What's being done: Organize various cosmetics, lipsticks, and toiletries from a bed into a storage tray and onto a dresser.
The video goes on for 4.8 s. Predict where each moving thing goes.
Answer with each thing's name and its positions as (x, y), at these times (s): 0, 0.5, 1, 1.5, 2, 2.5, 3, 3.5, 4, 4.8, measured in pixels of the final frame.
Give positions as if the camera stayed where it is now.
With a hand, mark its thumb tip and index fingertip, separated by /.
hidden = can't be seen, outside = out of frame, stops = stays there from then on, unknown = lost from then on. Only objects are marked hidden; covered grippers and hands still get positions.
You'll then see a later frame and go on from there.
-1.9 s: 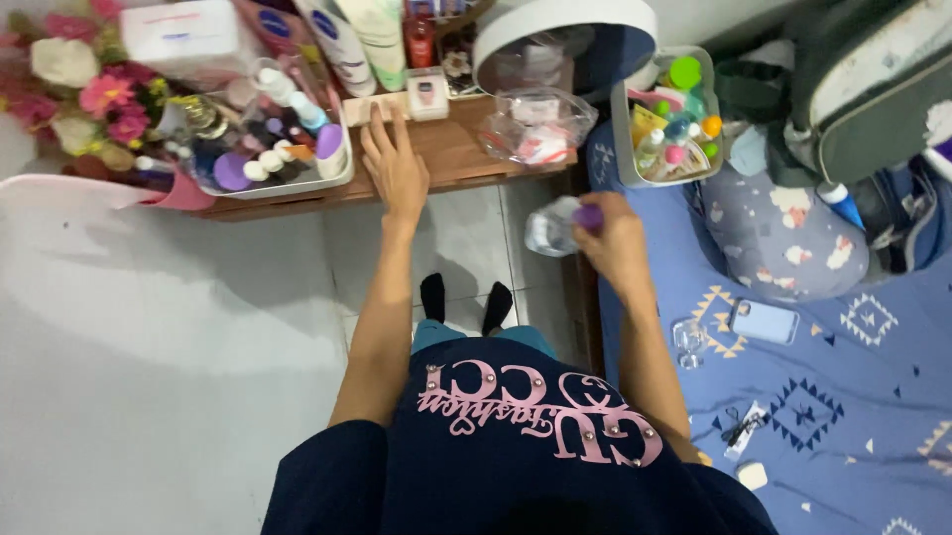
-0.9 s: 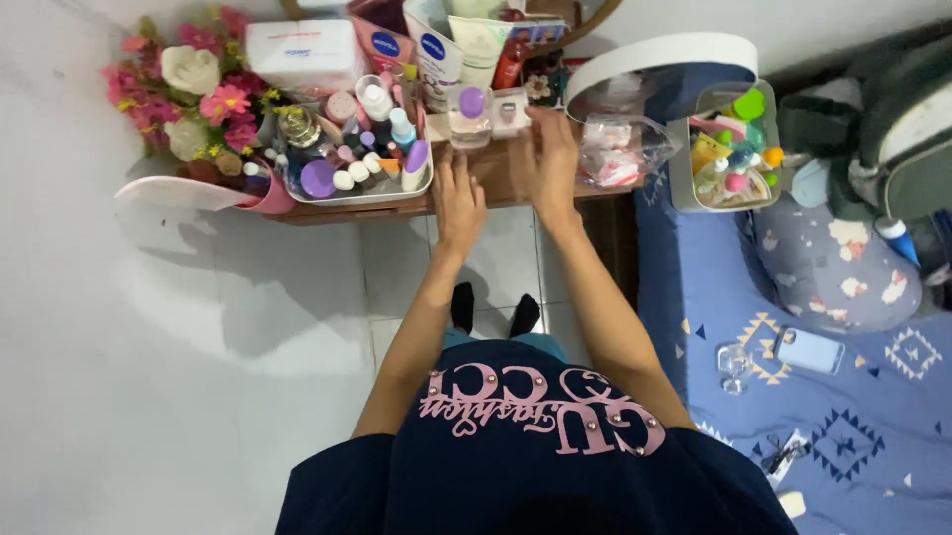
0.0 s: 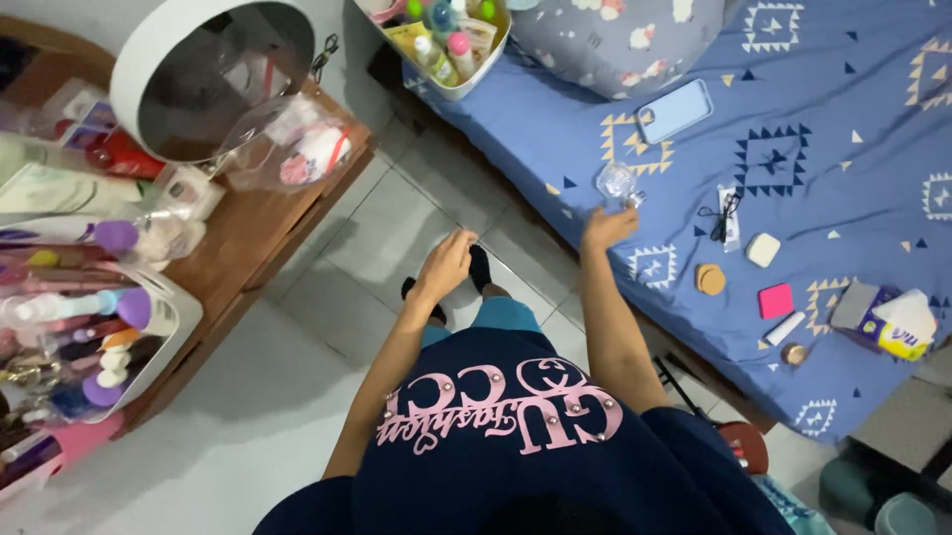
small clear container: (619, 186) (558, 180) (302, 266) (222, 228) (214, 198) (206, 213) stops
round tan powder puff: (710, 278) (710, 278) (710, 278) (710, 278) (710, 278) (710, 278) (725, 279) (723, 259) (750, 245) (774, 224)
white square compact: (763, 250) (763, 250) (763, 250) (763, 250) (763, 250) (763, 250) (763, 250) (763, 250) (748, 246) (753, 232)
pink square compact: (775, 302) (775, 302) (775, 302) (775, 302) (775, 302) (775, 302) (775, 302) (775, 302) (775, 302) (777, 269)
left hand: (466, 247)/(473, 235) (437, 231)/(439, 224) (289, 271)/(288, 254) (225, 251)/(217, 233) (241, 243)/(233, 226) (409, 229)/(424, 219) (595, 231)/(603, 231) (693, 255)/(680, 247) (719, 245)/(731, 228) (744, 221)/(740, 201)
right hand: (600, 203)/(628, 198) (570, 186)/(581, 179) (327, 253)/(310, 233) (251, 217)/(207, 203) (243, 199)/(186, 171) (425, 281)/(414, 260) (696, 285)/(704, 284) (703, 264)/(707, 258) (746, 252)/(757, 255) (773, 274)/(766, 276)

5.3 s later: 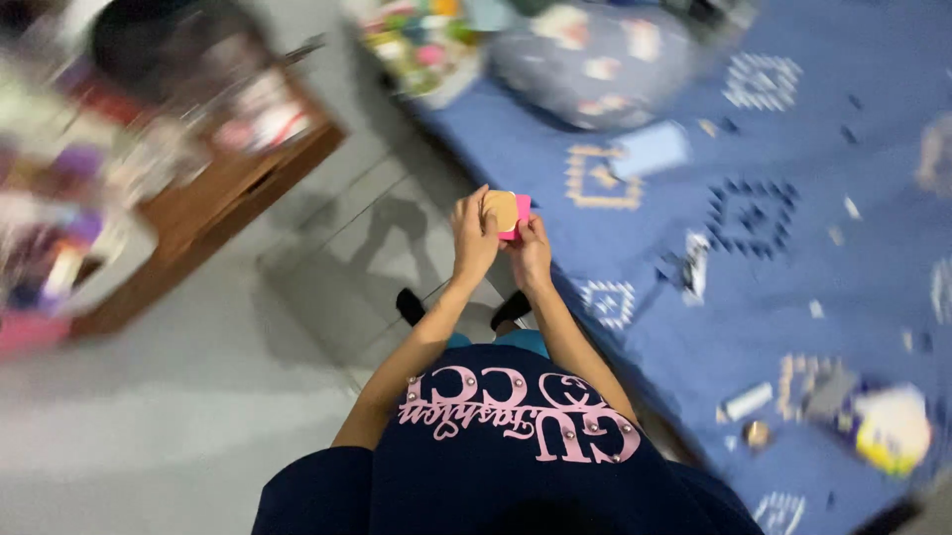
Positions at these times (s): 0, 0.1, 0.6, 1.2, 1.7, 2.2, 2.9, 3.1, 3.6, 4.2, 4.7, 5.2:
round tan powder puff: (500, 211) (424, 225) (200, 302) (139, 256) (145, 234) (162, 233) stops
white square compact: (506, 213) (444, 220) (240, 282) (172, 247) (166, 232) stops
pink square compact: (516, 215) (453, 219) (237, 277) (174, 248) (178, 225) stops
black eyelash curler: (681, 270) (681, 270) (681, 270) (681, 270) (681, 270) (681, 270) (681, 270) (681, 270) (682, 271) (536, 213) (326, 248) (188, 301)
left hand: (492, 211)/(486, 189) (429, 224)/(416, 201) (233, 295)/(218, 283) (173, 279)/(153, 263) (201, 260)/(173, 250) (204, 266)/(203, 252) (443, 236)/(461, 237) (525, 251)/(539, 252) (605, 271)/(612, 276) (537, 203)/(545, 195) (310, 240)/(320, 227) (141, 316)/(145, 301)
right hand: (526, 217)/(517, 210) (468, 218)/(458, 213) (243, 289)/(252, 274) (185, 244)/(192, 225) (180, 245)/(183, 204) (199, 240)/(190, 210) (503, 262)/(498, 263) (627, 290)/(637, 288) (685, 277)/(701, 279) (564, 254)/(564, 251) (353, 244)/(349, 239) (220, 294)/(221, 297)

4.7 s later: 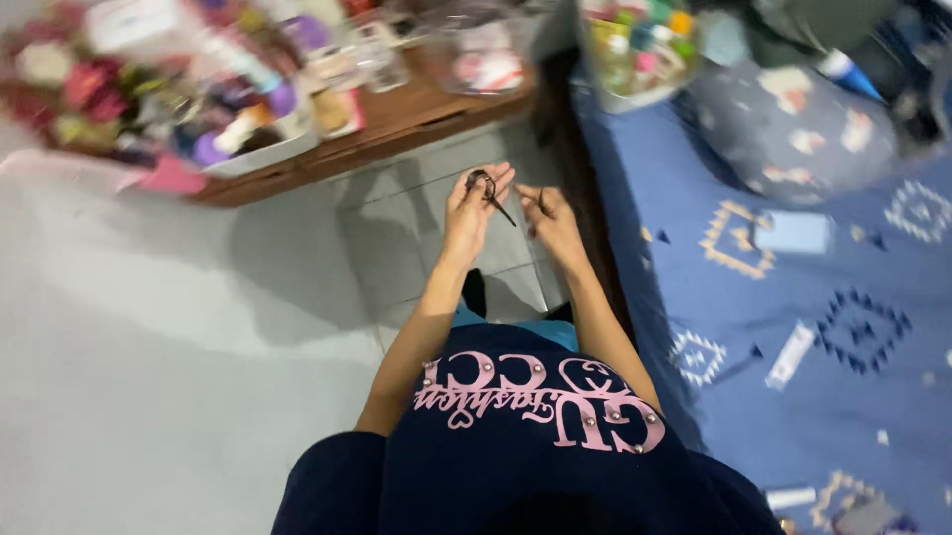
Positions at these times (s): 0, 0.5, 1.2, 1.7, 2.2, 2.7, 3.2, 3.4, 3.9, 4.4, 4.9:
black eyelash curler: (486, 192) (345, 191) (204, 143) (180, 143) (152, 127) (325, 184) (332, 218) (301, 217) (287, 209) (275, 202) hidden
wooden dresser drawer: (290, 177) (290, 177) (290, 177) (290, 177) (290, 177) (302, 188) (319, 205) (311, 209) (317, 219) (312, 214) (319, 208)
left hand: (481, 179)/(493, 170) (311, 187)/(322, 175) (234, 184)/(230, 168) (209, 203)/(206, 184) (238, 203)/(239, 188) (303, 176)/(313, 179) (329, 221)/(337, 220) (323, 228)/(326, 226) (324, 233)/(332, 234) (323, 235)/(331, 246) (323, 235)/(327, 233)
right hand: (523, 199)/(515, 191) (376, 196)/(372, 200) (227, 128)/(193, 120) (163, 123)/(149, 123) (143, 99)/(126, 93) (343, 185)/(340, 178) (346, 219)/(349, 219) (312, 217)/(309, 215) (283, 205)/(284, 205) (280, 202)/(286, 188) (288, 212)/(285, 209)

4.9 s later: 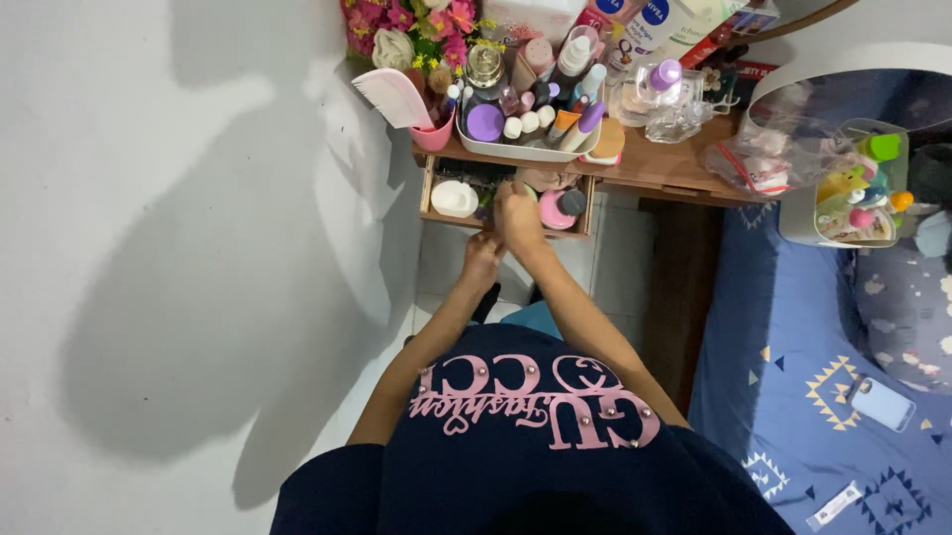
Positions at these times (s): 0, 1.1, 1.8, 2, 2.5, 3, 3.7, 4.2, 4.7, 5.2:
wooden dresser drawer: (506, 204) (502, 173) (502, 173) (502, 173) (502, 173) (502, 173) (502, 173) (502, 173) (502, 173) (493, 195)
flat white printed packet: (833, 507) (833, 507) (833, 507) (847, 505) (840, 488) (722, 373) (690, 259) (617, 201) (570, 168) (619, 202)
left hand: (497, 230)/(498, 229) (654, 295)/(665, 285) (753, 430)/(754, 428) (773, 458)/(773, 456) (751, 446)/(761, 448) (731, 399)/(730, 400) (670, 243)/(670, 241) (572, 184)/(575, 178) (487, 186)/(485, 177) (496, 195)/(490, 201)
right hand: (498, 201)/(496, 197) (644, 287)/(637, 280) (788, 487)/(802, 497) (821, 508)/(843, 527) (820, 487)/(816, 483) (723, 384)/(716, 376) (686, 275)/(681, 272) (649, 209)/(651, 198) (601, 174)/(601, 163) (647, 217)/(645, 216)

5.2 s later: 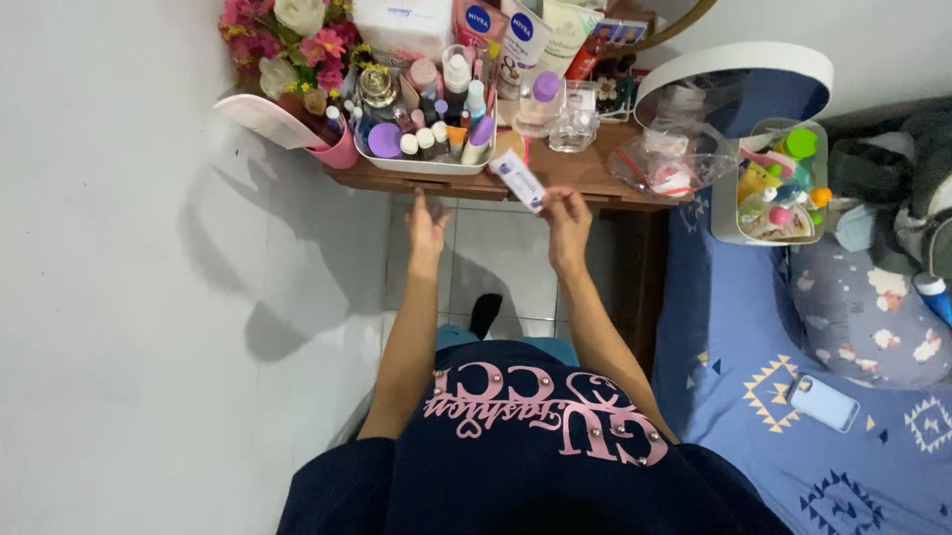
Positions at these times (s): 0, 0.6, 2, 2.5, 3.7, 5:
wooden dresser drawer: (421, 187) (418, 211) (445, 184) stops
flat white printed packet: (519, 181) (456, 207) hidden hidden hidden hidden
small round rose-gold jar: outside outside outside outside outside (526, 265)
left hand: (423, 187)/(421, 194) (420, 223)/(417, 224) (451, 181)/(460, 184) (714, 394)/(701, 402) (734, 498)/(723, 502) (456, 185)/(458, 186)
right hand: (550, 195)/(550, 195) (486, 204)/(484, 201) (592, 272)/(589, 264) (708, 432)/(702, 437) outside (510, 270)/(534, 248)

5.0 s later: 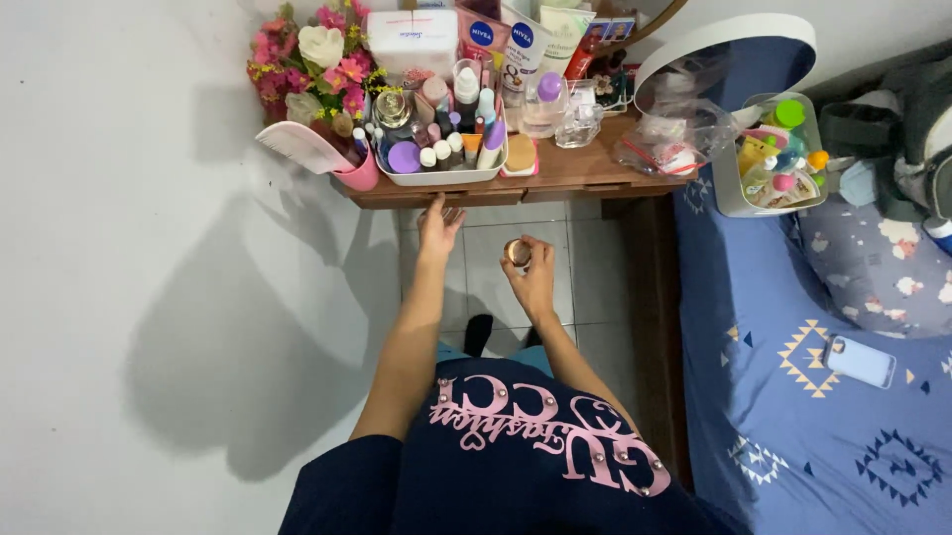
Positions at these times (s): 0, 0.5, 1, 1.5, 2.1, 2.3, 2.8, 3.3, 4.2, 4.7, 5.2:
small round rose-gold jar: (518, 253) (407, 147) (377, 152) stops
small white tube: outside outside outside outside outside outside outside outside outside (738, 447) (545, 300)
left hand: (442, 190)/(444, 192) (427, 182)/(437, 178) (438, 208)/(453, 209) (556, 271)/(564, 281) (714, 428)/(707, 442) (714, 497)/(721, 502) outside outside outside (708, 396)/(714, 397) (470, 286)/(476, 280)
right hand: (502, 260)/(523, 236) (404, 167)/(408, 134) (410, 170)/(405, 155) (553, 300)/(555, 280) (737, 500)/(727, 501) outside outside outside outside (734, 450)/(742, 448) (565, 308)/(561, 303)

